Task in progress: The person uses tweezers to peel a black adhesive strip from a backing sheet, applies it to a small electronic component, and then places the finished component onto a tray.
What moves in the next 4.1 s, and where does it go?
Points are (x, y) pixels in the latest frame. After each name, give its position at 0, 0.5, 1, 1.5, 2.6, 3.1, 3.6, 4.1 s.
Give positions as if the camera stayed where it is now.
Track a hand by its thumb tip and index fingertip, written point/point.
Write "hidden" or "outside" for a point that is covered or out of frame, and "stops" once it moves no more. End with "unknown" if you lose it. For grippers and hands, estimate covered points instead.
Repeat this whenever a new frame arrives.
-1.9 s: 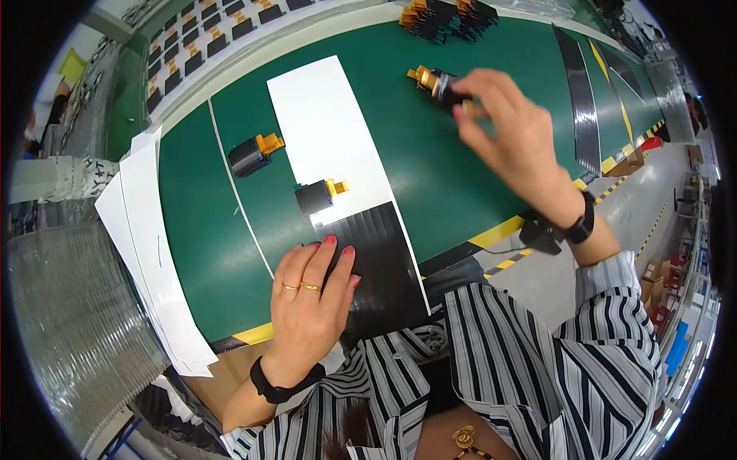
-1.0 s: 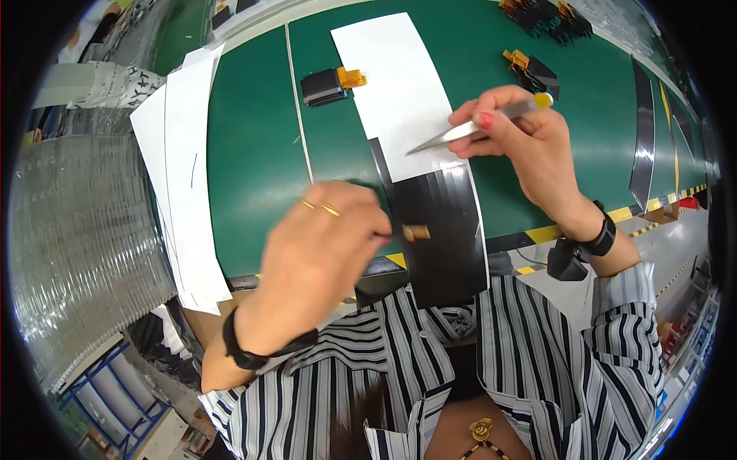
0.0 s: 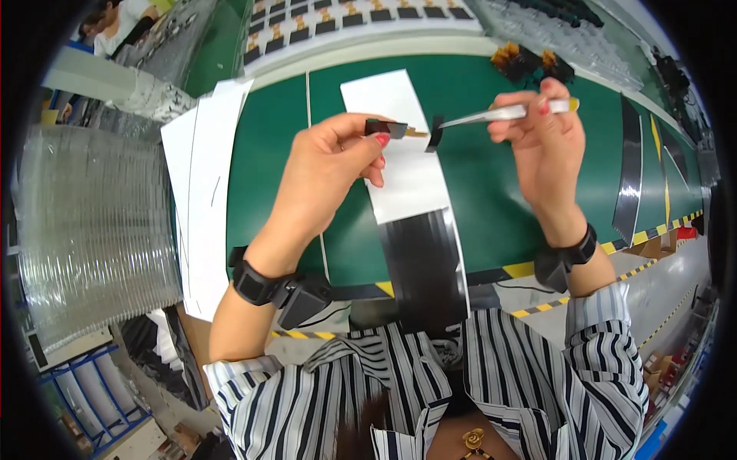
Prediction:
metal tweezers with yellow end: (509, 113) (502, 128) (500, 119) (501, 117) (501, 159) (490, 167) (501, 137) hidden
black display module with orange flex cable: (388, 129) (395, 127) (411, 141) hidden (435, 147) (434, 152) (455, 129) (516, 119)
black adhesive strip: (435, 133) (422, 156) (424, 142) (425, 142) (437, 137) (435, 148) hidden hidden
left hand: (384, 135)/(387, 145) (382, 122)/(393, 132) (397, 132)/(405, 140) unknown
right hand: (550, 97)/(532, 78) (534, 114)/(527, 106) (527, 106)/(523, 100) (525, 106)/(521, 100) (460, 146)/(458, 135) (455, 152)/(454, 142) (480, 129)/(477, 115) (567, 121)/(557, 117)

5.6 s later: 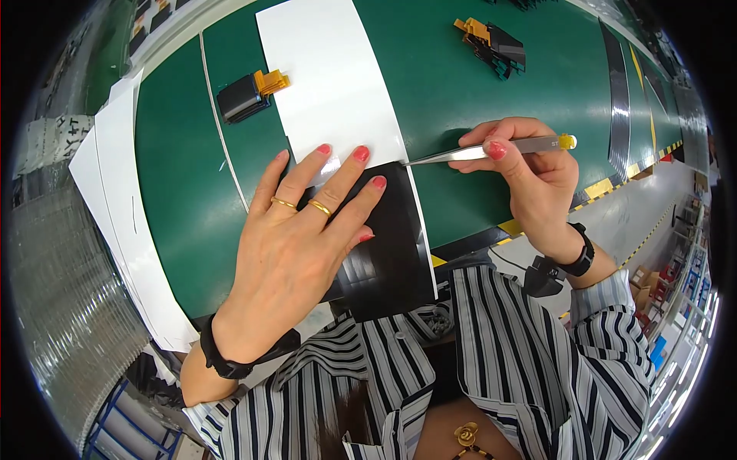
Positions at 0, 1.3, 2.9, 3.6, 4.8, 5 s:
metal tweezers with yellow end: (489, 151) (530, 89) (525, 24) (495, 111) (547, 17) (544, 73)
black display module with orange flex cable: (243, 95) (282, 100) (359, 100) (372, 92) (489, 32) (507, 48)
black adhesive strip: (409, 186) (425, 172) (382, 102) (373, 78) hidden hidden
right hand: (494, 145)/(482, 140) (579, 61)/(543, 33) (568, 18)/(557, 2) (430, 90)/(426, 70) (519, 30)/(517, 26) (563, 33)/(556, 33)

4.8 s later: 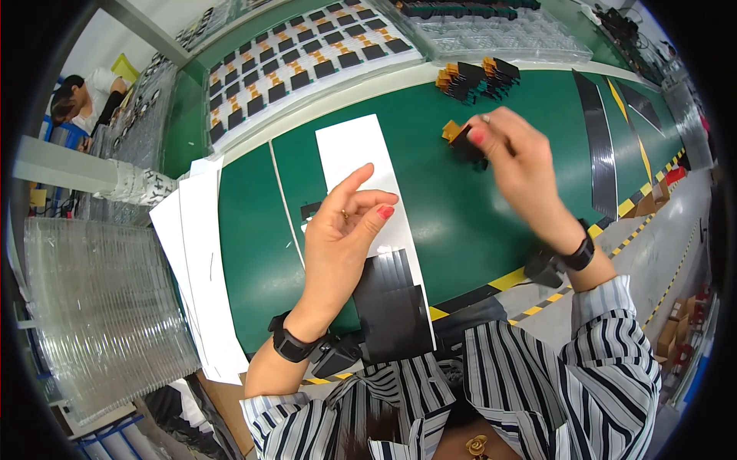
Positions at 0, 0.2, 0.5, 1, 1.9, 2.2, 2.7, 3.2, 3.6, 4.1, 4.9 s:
metal tweezers with yellow end: (488, 123) (489, 163) (486, 228) (472, 218) (464, 218) (448, 175) (472, 174) (457, 162) (457, 154) (494, 141) (465, 191)
black display module with orange flex cable: (465, 140) (483, 148) stops
black display module with orange flex cable: hidden hidden hidden hidden (328, 230) (326, 216) (350, 176) (374, 191) (381, 196) (393, 206) (410, 191)
black adhesive strip: hidden hidden (409, 261) (409, 261) (405, 264) (387, 234) (399, 217) (388, 190) (394, 196) (405, 202) (405, 184)
left hand: (388, 206)/(386, 180) (394, 215)/(393, 189) (391, 294)/(394, 269) (391, 299)/(391, 271) (316, 244)/(316, 216) (301, 243)/(302, 219) (347, 181)/(348, 163) (365, 191)/(372, 175) (373, 197)/(377, 181) (380, 204)/(386, 192) (387, 208)/(377, 205)
right hand: (473, 140)/(473, 136) (507, 126)/(505, 127) (491, 210)/(479, 221) (472, 209)/(460, 216) (479, 190)/(460, 194) (459, 154)/(439, 157) (495, 158)/(492, 143) (475, 146)/(475, 138) (473, 140)/(473, 134) (501, 126)/(492, 116) (427, 191)/(427, 182)

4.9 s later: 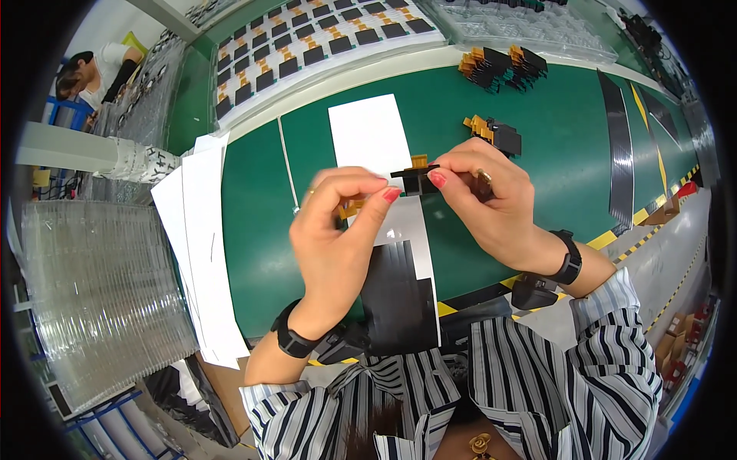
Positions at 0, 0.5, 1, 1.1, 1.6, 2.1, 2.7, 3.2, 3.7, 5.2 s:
metal tweezers with yellow end: (481, 184) (468, 196) (521, 121) (514, 123) (602, 172) (508, 151) (477, 206) (489, 213) (488, 201) (481, 146)
white backing sheet with black strips: (391, 224) (391, 224) (391, 224) (391, 224) (391, 224) (391, 224) (394, 221) (396, 219) (406, 235) (406, 235)
black display module with orange flex cable: (419, 179) (415, 196) (500, 130) (499, 137) (504, 142) (500, 142) (509, 139) stops
black display module with orange flex cable: hidden hidden hidden hidden (327, 218) (327, 218) (327, 218) (327, 218) (318, 237) (396, 199)
black adhesive strip: (415, 171) (413, 191) hidden hidden hidden hidden hidden hidden hidden hidden
black adhesive strip: hidden hidden hidden hidden hidden hidden (421, 246) (437, 252) (423, 251) (413, 198)
left hand: (393, 197)/(383, 193) (408, 206)/(400, 197) (403, 202)/(400, 171) (406, 202)/(403, 173) (396, 249)/(400, 225) (385, 295)/(386, 271) (395, 286)/(402, 259) (391, 283)/(397, 256) (329, 235)/(318, 215) (386, 207)/(389, 181)
right hand: (439, 180)/(439, 171) (433, 190)/(431, 188) (502, 120)/(502, 108) (504, 124)/(505, 108) (546, 142)/(550, 126) (504, 153)/(512, 141) (482, 190)/(470, 201) (511, 176)/(490, 189) (509, 160)/(483, 166) (495, 133)/(493, 123)

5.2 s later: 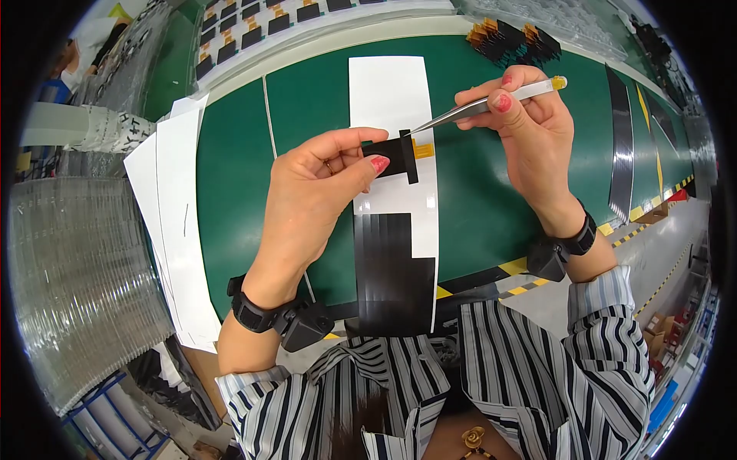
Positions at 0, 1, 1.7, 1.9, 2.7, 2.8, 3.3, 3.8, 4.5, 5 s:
metal tweezers with yellow end: (486, 105) (468, 124) (469, 125) (463, 131) (462, 123) (460, 125) (467, 149) (462, 153) (467, 134) (535, 79)
black display module with orange flex cable: (390, 156) (394, 144) (396, 157) (400, 159) (392, 150) (392, 152) (387, 142) (404, 159) (404, 147) (510, 86)
black adhesive strip: (409, 156) (395, 128) (392, 138) (381, 143) (388, 133) (387, 137) (382, 132) (400, 147) (398, 137) hidden
left hand: (381, 164)/(384, 137) (390, 148)/(393, 143) (395, 151)/(397, 149) (398, 153)/(399, 146) (387, 147)/(391, 139) (387, 142)/(392, 137) (376, 136)/(380, 129) (400, 146)/(401, 138) (394, 150)/(397, 141) (400, 152)/(390, 111)
right hand: (502, 93)/(498, 84) (432, 138)/(430, 134) (431, 140)/(426, 135) (428, 142)/(419, 142) (430, 135)/(422, 139) (430, 136)/(422, 139) (426, 143)/(423, 129) (430, 148)/(433, 140) (430, 149)/(431, 140) (522, 77)/(524, 80)

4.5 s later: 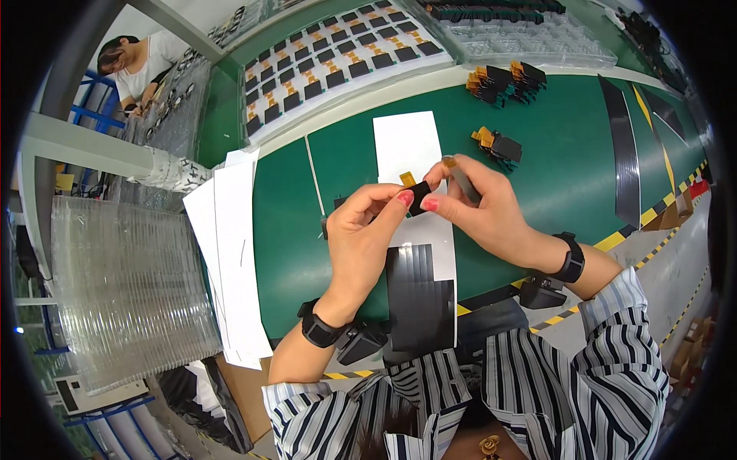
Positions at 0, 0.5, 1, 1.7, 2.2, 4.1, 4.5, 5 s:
metal tweezers with yellow end: (463, 182) (524, 119) (508, 215) (501, 213) (486, 138) (476, 179) (480, 173) (469, 191)
black display module with orange flex cable: (416, 197) (503, 130) (502, 144) stops
black display module with orange flex cable: hidden hidden (361, 205) (361, 205) (348, 180) (411, 177) (427, 176) (423, 192)
black adhesive strip: hidden hidden (430, 253) (450, 261) (422, 198) (406, 169) (423, 169) (422, 187)
left hand: (408, 200)/(410, 192) (413, 201)/(404, 168) (422, 283)/(423, 251) (399, 268)/(395, 237) (350, 190)/(346, 175) (406, 185)/(397, 183) (405, 189)/(398, 182) (422, 198)/(419, 188)
right hand: (435, 197)/(436, 190) (512, 120)/(516, 122) (521, 192)/(505, 200) (517, 187)/(501, 191) (510, 117)/(496, 105) (444, 177)/(436, 167) (444, 175)/(444, 165) (437, 190)/(434, 182)

